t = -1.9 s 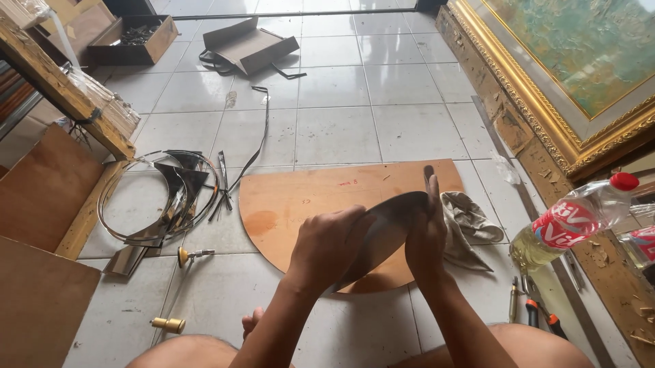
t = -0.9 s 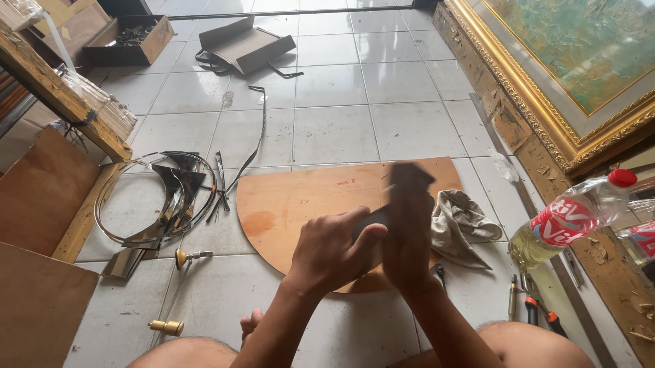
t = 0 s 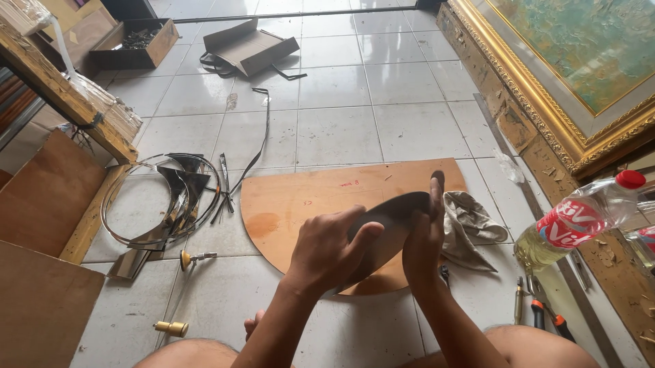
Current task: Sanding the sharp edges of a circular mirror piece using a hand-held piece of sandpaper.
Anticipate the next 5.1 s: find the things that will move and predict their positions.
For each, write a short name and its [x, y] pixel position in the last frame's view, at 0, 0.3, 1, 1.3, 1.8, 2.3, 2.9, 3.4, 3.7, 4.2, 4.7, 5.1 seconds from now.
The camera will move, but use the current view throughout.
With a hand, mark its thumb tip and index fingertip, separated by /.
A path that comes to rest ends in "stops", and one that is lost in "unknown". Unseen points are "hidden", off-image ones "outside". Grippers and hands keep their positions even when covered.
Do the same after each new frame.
dark brown sandpaper: [437, 189] [428, 180] [426, 181] [406, 186] [435, 182] [425, 183] [432, 172] [438, 175] [414, 175] [443, 175] [428, 171] [417, 177]
left hand: [378, 223]/[366, 229] [376, 223]/[362, 228] [377, 223]/[364, 229] [378, 226]/[364, 225] [378, 224]/[365, 224] [352, 220]/[355, 220] [367, 218]/[358, 231] [361, 218]/[353, 229] [359, 217]/[352, 231] [375, 215]/[364, 229] [372, 214]/[360, 225] [376, 216]/[365, 231]
right hand: [416, 214]/[434, 177] [410, 220]/[417, 180] [415, 219]/[409, 193] [396, 231]/[382, 196] [419, 218]/[428, 176] [422, 219]/[424, 179] [414, 217]/[418, 175] [421, 214]/[426, 174] [402, 212]/[394, 182] [428, 211]/[439, 170] [415, 213]/[410, 174] [402, 221]/[393, 182]

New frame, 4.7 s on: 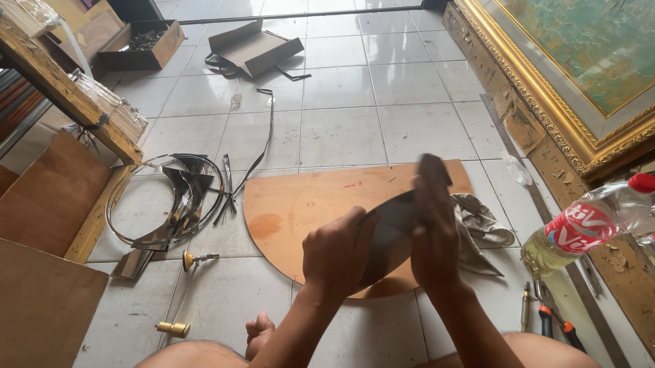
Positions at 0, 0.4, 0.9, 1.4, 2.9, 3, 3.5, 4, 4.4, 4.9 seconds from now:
circular mirror piece: [387, 239] [385, 242] [390, 241] [390, 244] [392, 242] [391, 244] [392, 243] [397, 244] [395, 242] [375, 248]
dark brown sandpaper: [433, 176] [422, 181] [452, 177] [431, 181] [455, 191] [435, 181] [449, 181] [454, 182] [436, 185] [422, 185]
left hand: [375, 219]/[363, 230] [380, 221]/[369, 236] [380, 223]/[369, 237] [379, 222]/[368, 238] [380, 224]/[369, 239] [381, 224]/[370, 239] [380, 224]/[369, 236] [391, 233]/[372, 238] [390, 234]/[370, 245] [359, 234]/[358, 217]
right hand: [419, 219]/[414, 178] [406, 226]/[397, 187] [431, 214]/[444, 176] [417, 224]/[409, 184] [437, 226]/[450, 181] [418, 222]/[413, 184] [422, 216]/[427, 189] [428, 226]/[438, 185] [414, 217]/[411, 189] [417, 225]/[408, 188]

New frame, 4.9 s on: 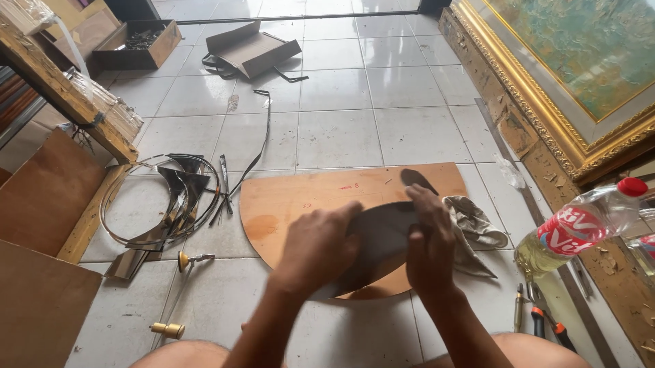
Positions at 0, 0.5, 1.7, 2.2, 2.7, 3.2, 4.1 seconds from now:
circular mirror piece: [372, 248] [385, 238] [387, 243] [388, 237] [382, 244] [389, 238] [380, 245]
dark brown sandpaper: [420, 186] [448, 186] [439, 181] [448, 180] [417, 183] [454, 183] [414, 187]
left hand: [357, 234]/[356, 217] [374, 220]/[365, 223] [374, 224]/[364, 241] [372, 219]/[364, 229] [378, 218]/[370, 235] stops
right hand: [414, 225]/[405, 188] [440, 216]/[436, 186] [412, 215]/[419, 187] [429, 209]/[435, 178] [393, 225]/[386, 194] [438, 208]/[444, 180] [388, 227]/[380, 198]

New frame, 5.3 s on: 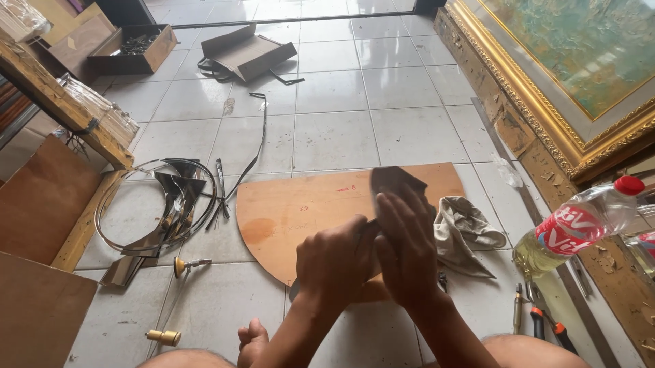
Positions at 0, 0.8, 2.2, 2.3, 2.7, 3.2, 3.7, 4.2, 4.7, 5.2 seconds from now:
circular mirror piece: [370, 247] [384, 239] [377, 242] [380, 239] [379, 242] [373, 244] [380, 240] [384, 241] [386, 240] [378, 242]
dark brown sandpaper: [397, 188] [446, 181] [427, 179] [444, 181] [448, 191] [434, 185] [446, 179] [445, 188] [457, 188] [439, 184]
left hand: [369, 228]/[357, 247] [372, 226]/[359, 239] [364, 227]/[355, 239] [364, 227]/[353, 236] [367, 223]/[356, 244] [352, 232]/[343, 231] [370, 224]/[361, 224] [372, 230]/[361, 236] [371, 228]/[363, 238] [370, 224]/[359, 240]
right hand: [380, 232]/[380, 200] [435, 211]/[435, 183] [404, 210]/[403, 195] [433, 207]/[439, 177] [435, 211]/[445, 181] [420, 218]/[418, 189] [422, 214]/[429, 183] [442, 207]/[445, 181] [439, 199]/[457, 171] [408, 219]/[419, 185]

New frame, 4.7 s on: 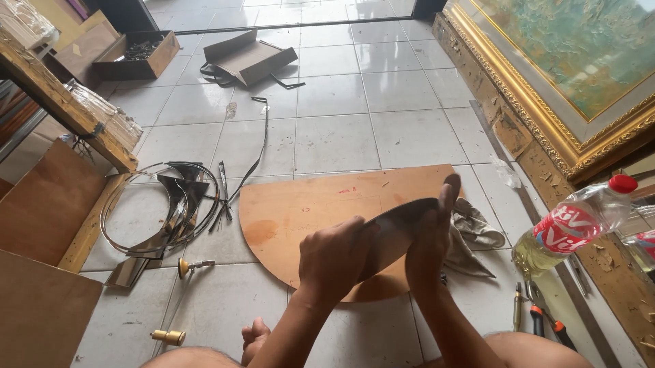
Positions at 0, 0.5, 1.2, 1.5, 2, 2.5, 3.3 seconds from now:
dark brown sandpaper: [450, 190] [432, 186] [434, 183] [417, 184] [438, 186] [396, 192] [438, 181]
right hand: [433, 201]/[450, 175] [403, 222]/[414, 188] [416, 213]/[413, 191] [393, 229]/[387, 195] [420, 213]/[423, 181] [370, 243]/[361, 207] [424, 215]/[424, 183]

